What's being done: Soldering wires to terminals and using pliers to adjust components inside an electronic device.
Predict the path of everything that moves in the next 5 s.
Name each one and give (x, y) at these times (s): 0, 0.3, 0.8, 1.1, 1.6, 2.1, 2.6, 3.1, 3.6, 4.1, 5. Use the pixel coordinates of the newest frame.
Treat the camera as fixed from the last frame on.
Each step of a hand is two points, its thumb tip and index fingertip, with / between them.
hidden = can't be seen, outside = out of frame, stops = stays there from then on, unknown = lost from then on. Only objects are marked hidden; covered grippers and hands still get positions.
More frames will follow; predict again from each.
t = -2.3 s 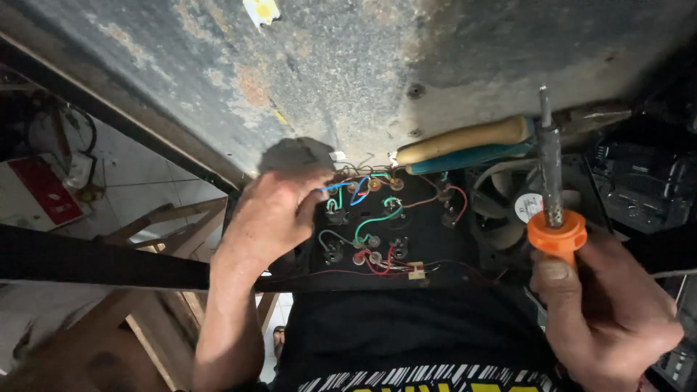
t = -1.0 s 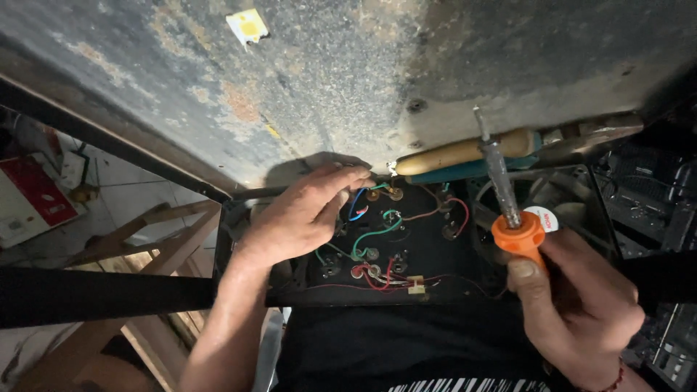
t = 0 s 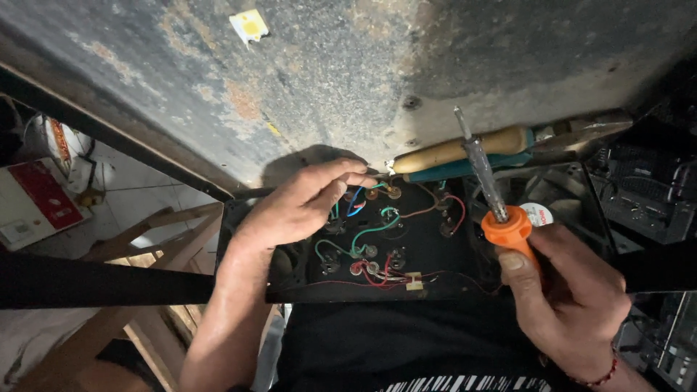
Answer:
orange-handled soldering iron: (504, 221) (504, 222) (568, 255) (559, 257) (540, 247) (524, 241) (525, 232) (521, 230) (522, 228) (517, 228) (502, 223)
left hand: (345, 181)/(368, 170) (353, 182)/(372, 176) (366, 185)/(372, 180) (350, 170)/(363, 186) (356, 244)/(369, 226) (322, 248)/(357, 212) (358, 191)/(383, 171) (376, 193)/(386, 182) (369, 200)/(391, 175) (357, 187)/(380, 162) (383, 197)/(367, 166)
right hand: (509, 254)/(527, 232) (508, 257)/(527, 228) (559, 284)/(566, 249) (554, 288)/(559, 255) (539, 276)/(547, 251) (522, 270)/(530, 237) (526, 260)/(525, 231) (521, 261)/(526, 230) (522, 264)/(533, 235) (519, 266)/(536, 236) (509, 260)/(528, 235)

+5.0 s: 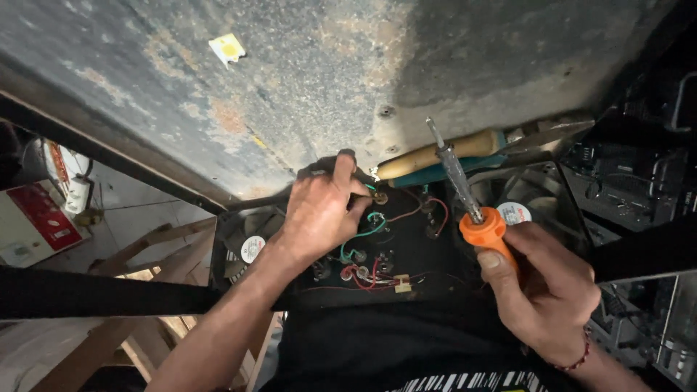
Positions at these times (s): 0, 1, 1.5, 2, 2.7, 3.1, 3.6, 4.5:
left hand: (369, 202)/(352, 172) (331, 197)/(354, 175) (283, 225)/(330, 192) (294, 227)/(323, 184) (311, 232)/(337, 199) (324, 284)/(338, 234) (328, 263)/(331, 245) (307, 226)/(324, 201)
right hand: (487, 255)/(503, 230) (491, 250)/(499, 221) (490, 247)/(492, 222) (488, 248)/(493, 218) (486, 246)/(491, 224) (493, 248)/(505, 223) (486, 241)/(483, 206) (487, 241)/(487, 234)

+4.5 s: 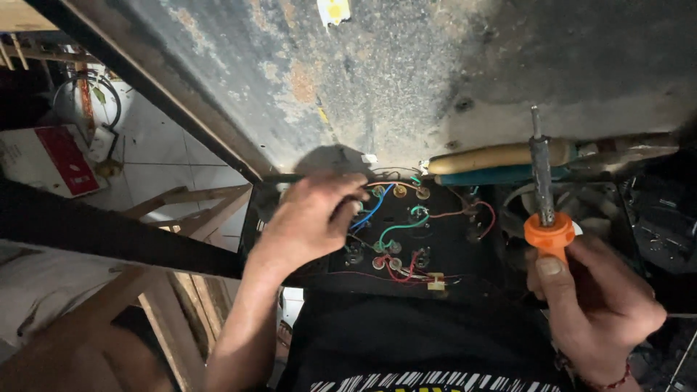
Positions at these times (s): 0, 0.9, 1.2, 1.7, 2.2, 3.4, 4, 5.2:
blue wire: (371, 211) (371, 211) (371, 211) (371, 211) (370, 190) (365, 196) stops
long green wire: (396, 228) (396, 228) (396, 228) (396, 228) (396, 228) (396, 228) (402, 222) (359, 210)
brown wire: (449, 213) (449, 213) (449, 213) (449, 213) (449, 213) (449, 213) (449, 213) (390, 185)
left hand: (351, 209)/(371, 186) (361, 200)/(373, 174) (366, 196)/(368, 177) (349, 192)/(363, 169) (354, 192)/(366, 191) (386, 239)/(392, 217) (381, 227)/(393, 212) (356, 223)/(357, 206)
right hand: (548, 252)/(546, 245) (549, 257)/(556, 233) (549, 256)/(556, 227) (548, 256)/(556, 232) (550, 255)/(555, 232) (549, 255)/(552, 231) (550, 255)/(551, 236) (550, 258)/(555, 231)

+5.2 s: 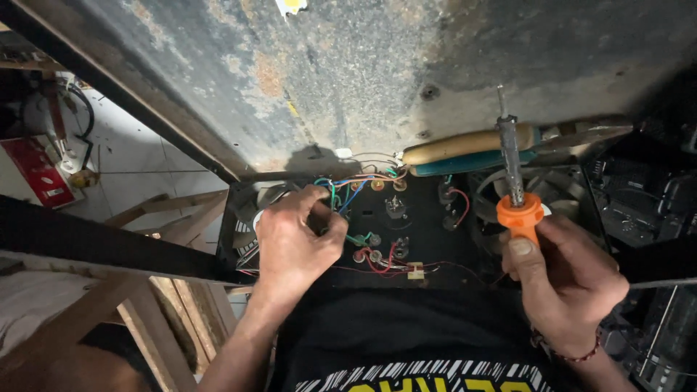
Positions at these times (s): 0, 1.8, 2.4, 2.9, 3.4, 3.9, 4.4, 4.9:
orange-handled soldering iron: (518, 205) (530, 216) (537, 210) (510, 213) (494, 212) (493, 210) (497, 209) (498, 206)
long green wire: (334, 204) (347, 227) (347, 227) (327, 221) (319, 221) (319, 228) (334, 218) (334, 218)
brown wire: (365, 177) (375, 188) (375, 188) (358, 173) (347, 168) (365, 168) stops
right hand: (518, 239)/(522, 212) (529, 244)/(526, 229) (538, 245)/(541, 225) (512, 248)/(531, 223) (500, 249)/(522, 222) (500, 245)/(518, 222) (501, 240)/(515, 224) (498, 239)/(511, 224)

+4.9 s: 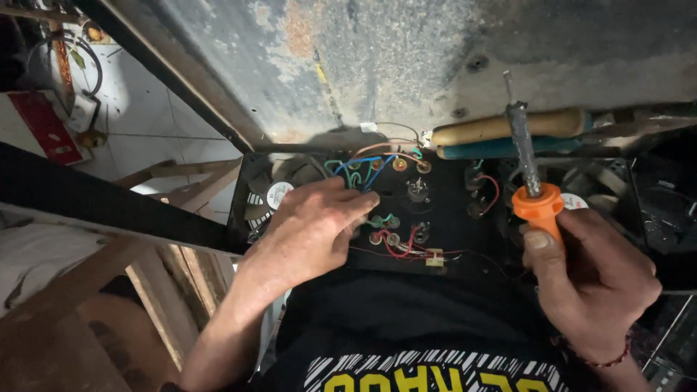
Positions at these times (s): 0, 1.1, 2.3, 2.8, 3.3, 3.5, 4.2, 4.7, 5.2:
orange-handled soldering iron: (536, 196) (549, 196) (544, 195) (544, 194) (556, 235) (556, 288) (518, 299) stops
short red wire: (412, 236) (412, 236) (400, 218) (403, 225) stops
left hand: (340, 226)/(377, 208) (402, 252)/(408, 224) (380, 215)/(381, 208) (396, 225)/(407, 205) (410, 225)/(421, 201) (406, 224)/(415, 220) (387, 211)/(400, 207) (386, 204)/(400, 196) (395, 201)/(401, 193)
right hand: (532, 232)/(548, 217) (542, 228)/(547, 215) (543, 229)/(558, 206) (542, 229)/(557, 205) (560, 278)/(581, 246) (568, 320)/(592, 301) (549, 326)/(546, 300) (553, 327)/(552, 305) (552, 315)/(545, 312)

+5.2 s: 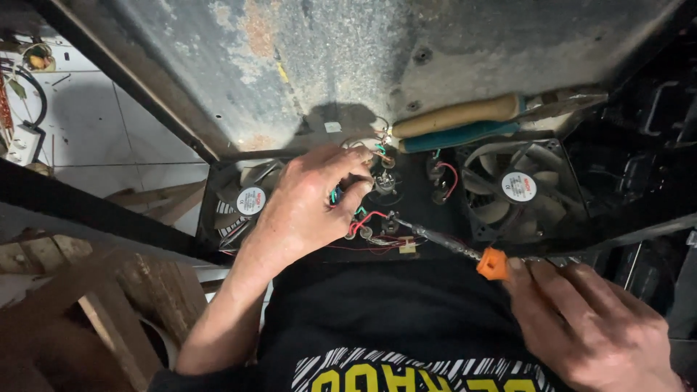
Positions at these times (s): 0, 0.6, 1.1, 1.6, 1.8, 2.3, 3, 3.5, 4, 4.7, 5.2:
left hand: (364, 183)/(369, 175) (363, 182)/(368, 178) (365, 181)/(369, 177) (365, 186)/(374, 180) (367, 197)/(379, 192) (385, 213)/(393, 203) (368, 209)/(390, 168) (354, 166)/(352, 150) (366, 210)/(385, 187) (362, 206)/(377, 184) (365, 211)/(378, 191)
right hand: (517, 272)/(510, 270) (528, 269)/(515, 269) (529, 264)/(520, 272) (524, 267)/(531, 294) (539, 268)/(517, 268) (524, 265)/(519, 277) (520, 262)/(520, 272) (529, 274)/(520, 268) (527, 271)/(516, 262) (522, 266)/(515, 267) (524, 260)/(518, 275)

